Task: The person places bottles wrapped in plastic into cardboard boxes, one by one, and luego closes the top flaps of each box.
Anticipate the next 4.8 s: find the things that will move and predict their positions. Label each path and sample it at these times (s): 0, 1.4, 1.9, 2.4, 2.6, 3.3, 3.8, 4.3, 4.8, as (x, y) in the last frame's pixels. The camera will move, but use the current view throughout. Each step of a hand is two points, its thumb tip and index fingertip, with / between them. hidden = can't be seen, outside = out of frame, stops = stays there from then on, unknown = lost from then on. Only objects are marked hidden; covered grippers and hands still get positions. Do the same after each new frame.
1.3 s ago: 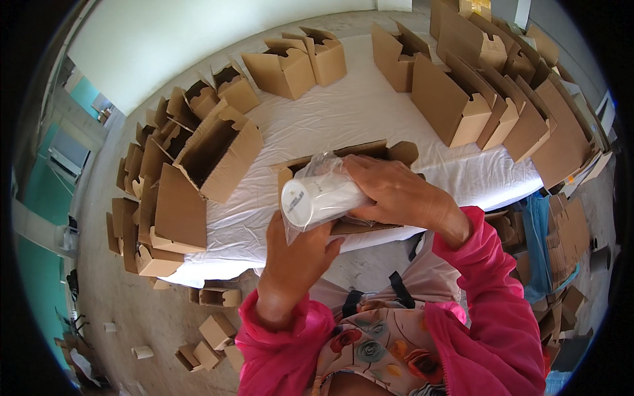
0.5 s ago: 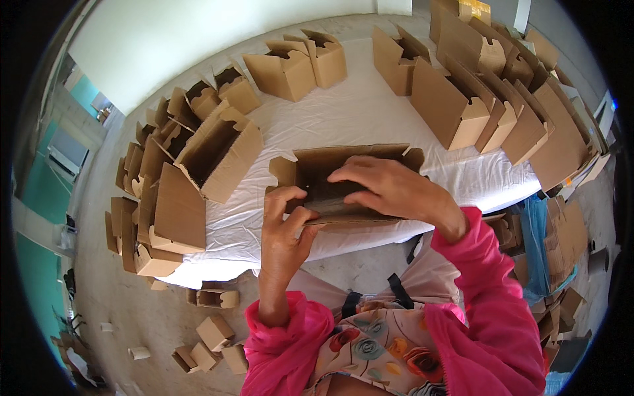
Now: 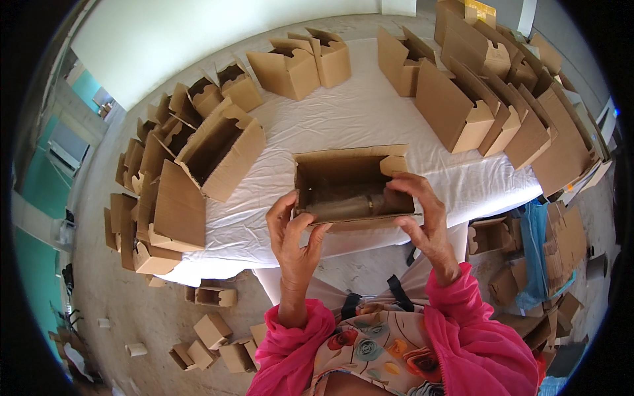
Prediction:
brown cardboard box: (353, 186) (358, 154) (377, 79) (383, 75) stops
brown cardboard box: (221, 151) (221, 151) (221, 151) (217, 150) (239, 132) (386, 125) (394, 146) (392, 154) (397, 153)
brown cardboard box: (284, 71) (284, 71) (284, 71) (284, 71) (284, 71) (288, 70) (295, 83) (288, 116) (289, 115)
left hand: (330, 222)/(314, 215) (277, 198)/(274, 185) (291, 197)/(293, 185) (297, 202)/(298, 191) (284, 204)/(287, 192) (278, 77)/(280, 59) (263, 116)/(266, 107) (267, 138)/(270, 132) (286, 139)/(283, 141)
right hand: (390, 226)/(400, 178) (396, 176)/(400, 139) (384, 82)/(400, 66) (257, 151)/(243, 134) (277, 137)/(273, 124) (404, 167)/(409, 138) (414, 181)/(413, 170) stops

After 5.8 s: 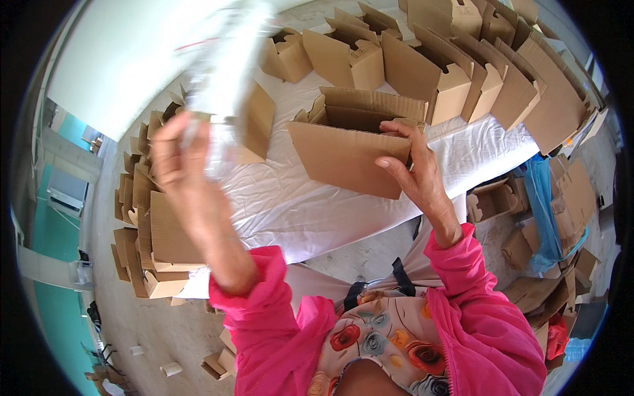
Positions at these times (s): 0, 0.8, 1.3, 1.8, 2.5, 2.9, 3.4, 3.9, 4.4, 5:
brown cardboard box: (355, 144) (363, 162) (337, 148) (366, 176) (369, 167) (361, 154) (362, 158) (364, 154) (400, 106) (395, 93)
brown cardboard box: (248, 124) (248, 124) (248, 124) (248, 124) (248, 124) (248, 124) (248, 124) (248, 124) (225, 126) (282, 179)
white bottle in plastic wrap: (228, 79) (396, 109) (376, 119) (339, 188) (363, 180) hidden hidden hidden hidden hidden
left hand: (200, 126)/(190, 117) (302, 133)/(311, 122) (328, 187)/(324, 177) (335, 215)/(329, 210) (334, 202)/(327, 198) (331, 169)/(304, 141) (319, 158)/(317, 146) (298, 152)/(287, 137) (233, 144)/(219, 127) (274, 199)/(261, 189)
right hand: (382, 158)/(391, 125) (429, 101)/(428, 71) (365, 159)/(375, 86) (351, 196)/(329, 175) (412, 204)/(420, 168) (407, 153)/(425, 107) (396, 185)/(395, 151) (399, 178)/(409, 144) (411, 133)/(432, 105) (333, 170)/(334, 147)

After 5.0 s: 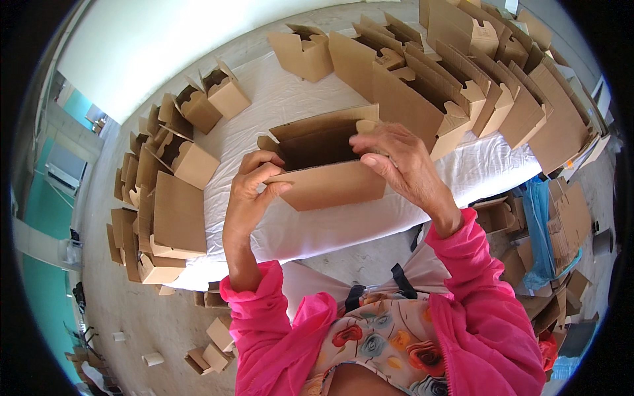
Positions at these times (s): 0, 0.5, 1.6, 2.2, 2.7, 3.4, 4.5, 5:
brown cardboard box: (325, 160) (326, 162) (368, 146) (370, 150) (370, 150) (366, 148) (362, 144) (362, 144)
brown cardboard box: (302, 52) (302, 52) (300, 52) (275, 85) (270, 118) (269, 126) (235, 132) (237, 136)
white bottle in plastic wrap: hidden hidden hidden hidden hidden (278, 130) hidden (195, 156)
left hand: (293, 189)/(281, 177) (293, 195)/(280, 184) (315, 58)/(312, 32) (264, 111)/(264, 105) (227, 104)/(235, 94) (266, 147)/(278, 119) (248, 132)/(248, 120) (190, 135)/(193, 127)
right hand: (362, 163)/(362, 143) (361, 151)/(374, 145) (403, 188)/(400, 180) (408, 192)/(401, 184) (408, 192)/(407, 182) (398, 192)/(402, 179) (277, 122)/(261, 136) (273, 130)/(270, 139)

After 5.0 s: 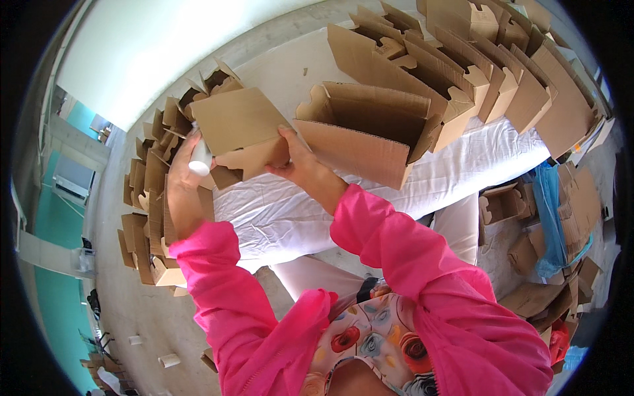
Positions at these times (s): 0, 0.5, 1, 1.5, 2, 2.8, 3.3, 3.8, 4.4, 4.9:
brown cardboard box: (365, 134) (365, 134) (365, 134) (365, 134) (360, 141) (369, 171) (356, 166) (353, 165) stops
brown cardboard box: (243, 134) (271, 110) stops
white bottle in plastic wrap: (202, 156) (227, 142) (298, 131) (323, 138) (467, 88) (348, 161) (340, 160) (342, 177) (352, 176) hidden
left hand: (195, 135)/(198, 127) (213, 171)/(216, 166) (265, 167)/(283, 157) (276, 178)/(289, 186) (330, 153)/(329, 109) (342, 208)/(325, 209) (334, 204)/(301, 181) (335, 206)/(303, 185) (334, 207)/(318, 205) (325, 195)/(304, 182)
right hand: (279, 125)/(276, 134) (280, 196)/(290, 162) (313, 208)/(318, 178) (349, 163)/(337, 140) (416, 120)/(422, 83) (393, 163)/(374, 144) (389, 162)/(366, 143) (378, 167)/(364, 158) (402, 177)/(408, 149) (399, 155)/(405, 109)

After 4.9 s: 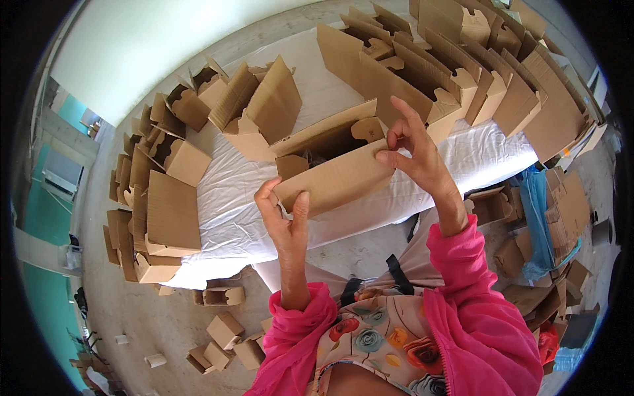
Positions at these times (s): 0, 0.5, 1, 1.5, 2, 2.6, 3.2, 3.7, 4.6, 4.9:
brown cardboard box: (332, 160) (335, 166) (336, 171) (344, 51) (259, 15) (315, 34) (304, 30) stops
brown cardboard box: (256, 109) (256, 109) (256, 109) (256, 109) (256, 109) (256, 109) (270, 121) (300, 150) (294, 163) (296, 171)
left hand: (305, 195)/(284, 181) (295, 189)/(290, 167) (273, 173)/(280, 166) (264, 186)/(253, 174) (277, 187)/(263, 171) (285, 189)/(274, 173) (264, 182)/(237, 171) (271, 137)/(288, 149) (255, 198)/(251, 177) (248, 203)/(240, 190)
right hand: (379, 155)/(386, 109) (375, 161)/(378, 126) (372, 204)/(370, 161) (401, 95)/(420, 40) (263, 20)/outside (318, 33)/(321, 18) (309, 78)/(313, 82) (353, 125)/(370, 141) (344, 154)/(335, 129) (342, 190)/(314, 117)

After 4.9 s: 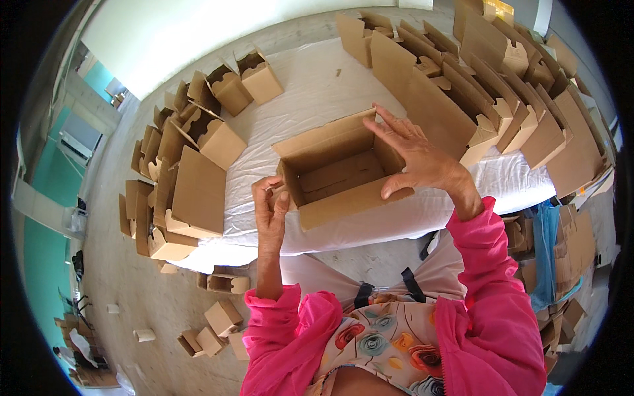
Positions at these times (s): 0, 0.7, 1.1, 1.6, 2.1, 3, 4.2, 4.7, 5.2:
brown cardboard box: (340, 170) (340, 170) (344, 156) (341, 155) (337, 153) (350, 133) (342, 150) (331, 161) (335, 165)
brown cardboard box: (215, 138) (221, 140) (237, 137) (228, 144) (221, 122) (212, 127) (245, 121) stops
white bottle in plastic wrap: hidden hidden hidden hidden hidden (232, 124) (326, 159) (336, 184) (336, 184)
left hand: (287, 193)/(279, 179) (216, 124)/(214, 121) (234, 128)/(239, 131) (232, 150)/(236, 151) (213, 116)/(219, 116) (209, 107)/(216, 105) (291, 167)/(290, 148) (286, 176)/(285, 161) (262, 197)/(284, 160)
right hand: (383, 195)/(368, 121) (385, 201)/(364, 121) (384, 194)/(375, 114) (377, 191)/(372, 114) (379, 171)/(373, 112) (242, 120)/(253, 112) (347, 175)/(336, 152) (341, 157)/(330, 133) (383, 205)/(384, 157)

